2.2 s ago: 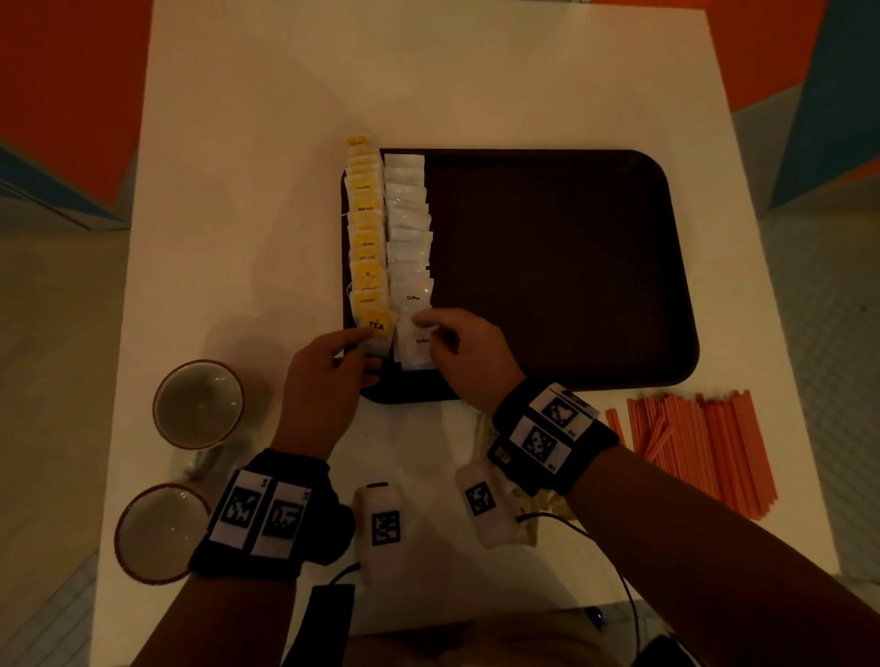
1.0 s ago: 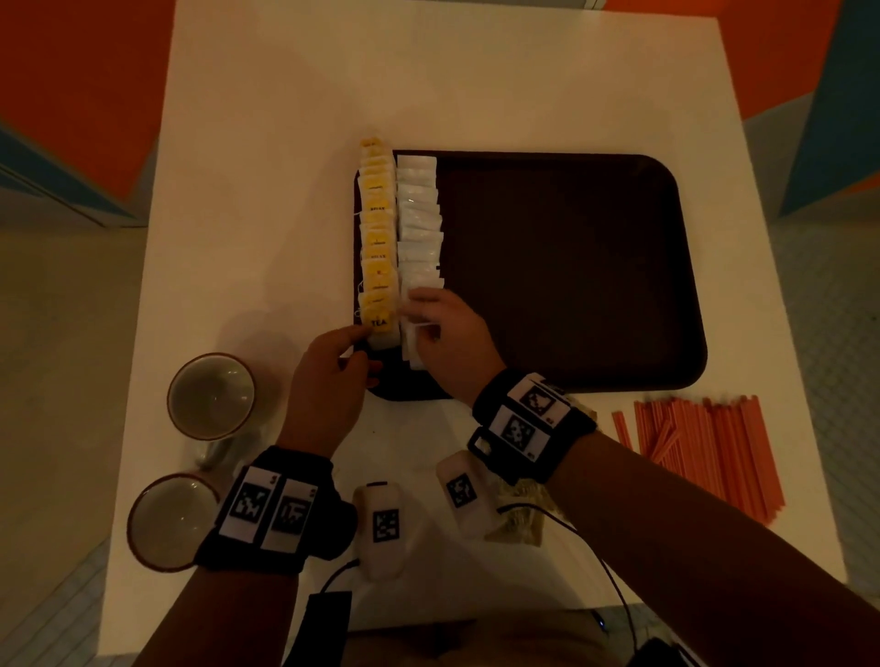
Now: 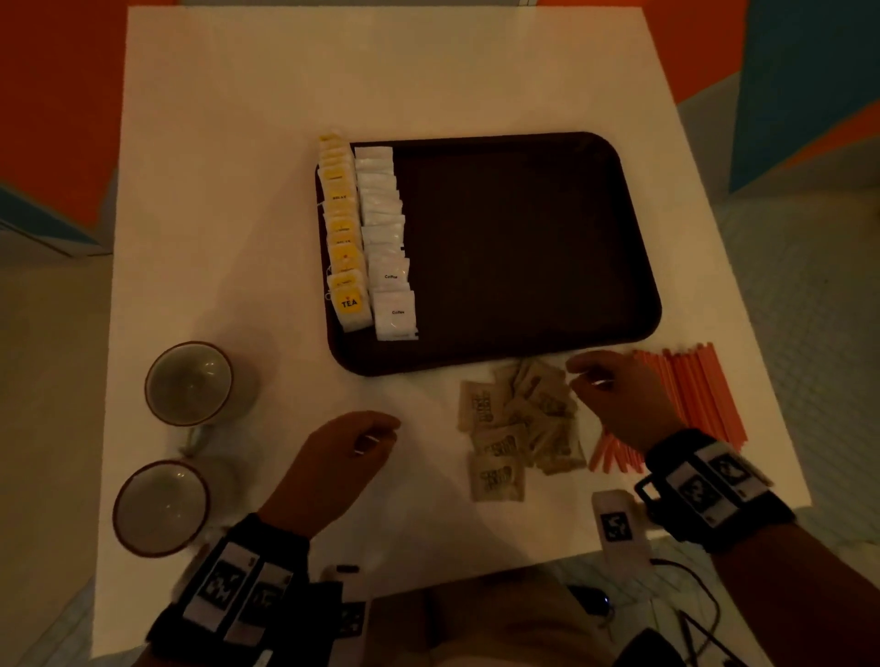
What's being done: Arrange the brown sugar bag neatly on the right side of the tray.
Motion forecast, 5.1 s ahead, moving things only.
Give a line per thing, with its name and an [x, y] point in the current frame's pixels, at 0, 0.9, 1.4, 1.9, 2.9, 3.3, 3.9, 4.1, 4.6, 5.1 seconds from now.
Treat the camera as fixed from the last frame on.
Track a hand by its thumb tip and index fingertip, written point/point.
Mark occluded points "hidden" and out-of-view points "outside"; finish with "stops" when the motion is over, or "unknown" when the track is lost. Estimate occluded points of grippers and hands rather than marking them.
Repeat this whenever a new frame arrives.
bunch of brown sugar packets: [525, 395] [523, 389] [554, 371] [527, 362] [527, 369] [535, 336] [528, 351] [537, 352] [518, 351] [527, 370]
left hand: [388, 438]/[401, 422] [472, 408]/[468, 384] [445, 365]/[452, 345] [485, 364]/[489, 331] [482, 306]/[518, 315] [447, 302]/[502, 311] [482, 318]/[483, 318] [502, 356]/[503, 335] [500, 377]/[521, 350] [502, 333]/[515, 337]
right hand: [571, 380]/[564, 365] [529, 394]/[525, 367] [564, 365]/[551, 350] [540, 356]/[527, 338] [530, 357]/[510, 346] [559, 321]/[527, 311] [539, 349]/[529, 332] [544, 343]/[531, 330] [520, 341]/[510, 333] [515, 357]/[498, 350]

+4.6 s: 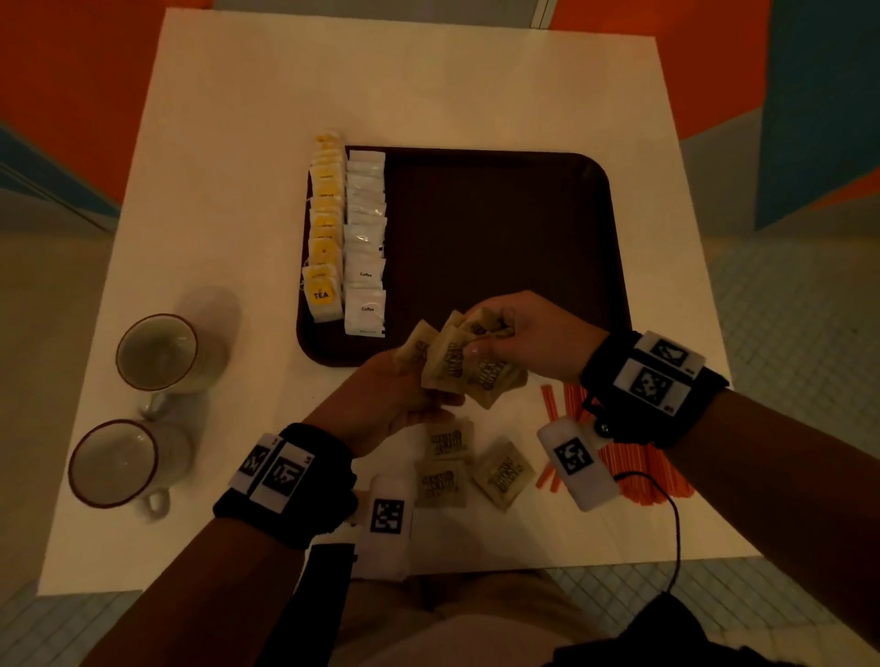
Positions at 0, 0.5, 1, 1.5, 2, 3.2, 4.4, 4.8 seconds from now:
bunch of brown sugar packets: [461, 358] [465, 377] [472, 354] [474, 336] [475, 393] [474, 336] [474, 379] [451, 370]
left hand: [443, 381]/[465, 357] [441, 337]/[466, 345] [399, 301]/[443, 309] [419, 321]/[428, 307] [418, 326]/[472, 359] [416, 320]/[416, 328] [454, 342]/[462, 356] [430, 350]/[439, 350]
right hand: [463, 348]/[453, 338] [455, 363]/[439, 354] [494, 345]/[484, 325] [525, 327]/[509, 308] [472, 387]/[455, 375] [492, 324]/[484, 307] [460, 386]/[441, 368] [466, 367]/[443, 336]

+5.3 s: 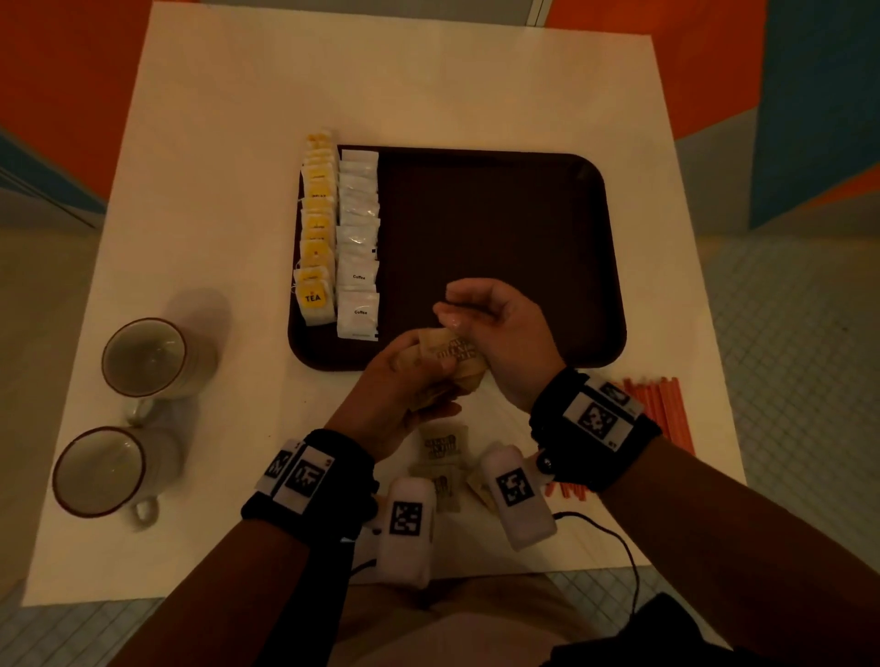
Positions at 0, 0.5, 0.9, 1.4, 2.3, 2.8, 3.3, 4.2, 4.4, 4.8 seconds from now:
bunch of brown sugar packets: [451, 359] [425, 357] [423, 355] [430, 352] [424, 373] [454, 349] [465, 363] [452, 335] [455, 338] [442, 347]
left hand: [450, 353]/[457, 337] [387, 321]/[443, 322] [410, 324]/[443, 328] [380, 321]/[440, 333] [444, 358]/[443, 339] [450, 350]/[457, 351] [452, 351]/[453, 365] [433, 344]/[435, 349] [434, 349]/[437, 351] [438, 332]/[433, 333]
right hand: [449, 316]/[450, 291] [505, 311]/[502, 290] [490, 344]/[482, 363] [451, 342]/[460, 355] [471, 302]/[471, 330] [469, 325]/[467, 304] [479, 358]/[463, 341] [513, 302]/[503, 286] [495, 321]/[488, 319] [457, 344]/[455, 341]

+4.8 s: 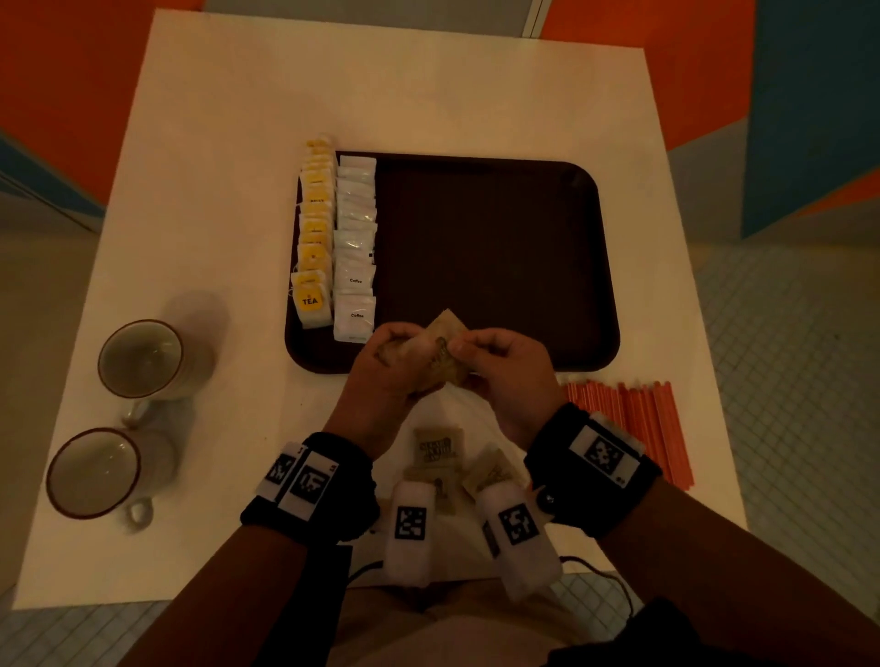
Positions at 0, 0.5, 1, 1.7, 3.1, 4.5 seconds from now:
bunch of brown sugar packets: [437, 349] [405, 335] [438, 344] [431, 343] [421, 235] [421, 199]
left hand: [433, 334]/[429, 335] [391, 334]/[379, 330] [410, 351]/[407, 341] [410, 328]/[418, 333] [415, 234]/[414, 226] [406, 197]/[410, 186]
right hand: [452, 346]/[450, 344] [485, 329]/[486, 275] [477, 326]/[487, 291] [460, 331]/[465, 337] [425, 234]/[426, 205] [441, 225]/[440, 191]

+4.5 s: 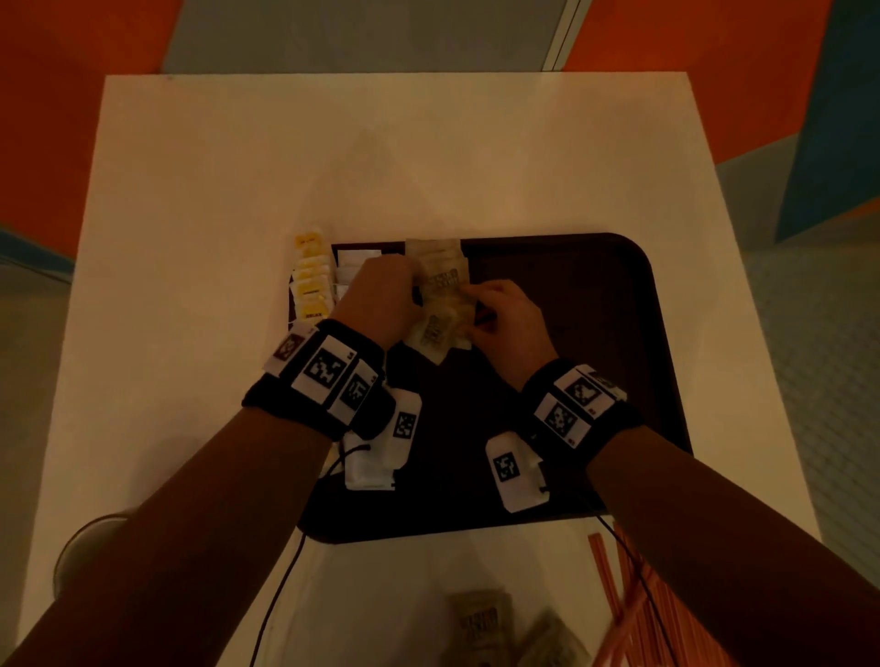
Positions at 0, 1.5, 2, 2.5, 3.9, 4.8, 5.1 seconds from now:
bunch of brown sugar packets: [439, 298] [436, 317] [437, 308] [434, 311] [435, 325] stops
left hand: [422, 303]/[425, 285] [421, 353]/[427, 339] [432, 366]/[427, 332] [424, 349]/[429, 308] [430, 345]/[449, 322] [431, 319]/[432, 276] [430, 308]/[411, 256]
right hand: [465, 326]/[461, 284] [446, 356]/[457, 353] [473, 339]/[469, 317] [474, 322]/[473, 303] [456, 307]/[465, 317] [453, 308]/[459, 280] [471, 285]/[467, 255]

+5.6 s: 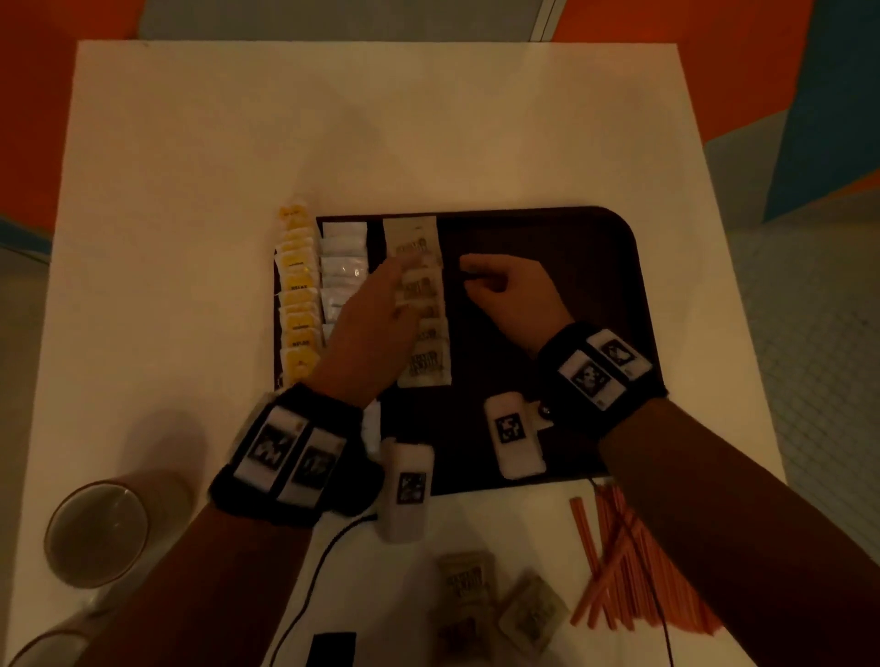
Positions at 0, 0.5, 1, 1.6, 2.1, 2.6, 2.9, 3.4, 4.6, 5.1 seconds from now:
brown sugar packet: [466, 579] [467, 592] [434, 531] [449, 540] [450, 555] [442, 553] [470, 564] [464, 576] [425, 531] [395, 544]
pair of brown sugar packets: [531, 613] [526, 639] [548, 601] [525, 564] [530, 579] [524, 576] [508, 549] [502, 572] [432, 545] [396, 547]
brown sugar packet: [461, 634] [461, 634] [461, 634] [461, 634] [461, 634] [461, 634] [461, 634] [461, 634] [461, 634] [442, 613]
left hand: [413, 295]/[428, 254] [481, 630]/[459, 542] [428, 527]/[437, 509] [416, 521]/[454, 503] [456, 541]/[470, 536] [440, 531]/[454, 526] [449, 520]/[473, 499] [460, 559]/[472, 500] [430, 508]/[421, 460] [393, 523]/[389, 476]
right hand: [470, 287]/[463, 259] [537, 661]/[517, 592] [544, 576]/[539, 540] [532, 541]/[532, 511] [533, 543]/[523, 502] [523, 518]/[518, 517] [518, 510]/[511, 500] [497, 523]/[513, 506] [458, 531]/[461, 530] [445, 606]/[433, 582]

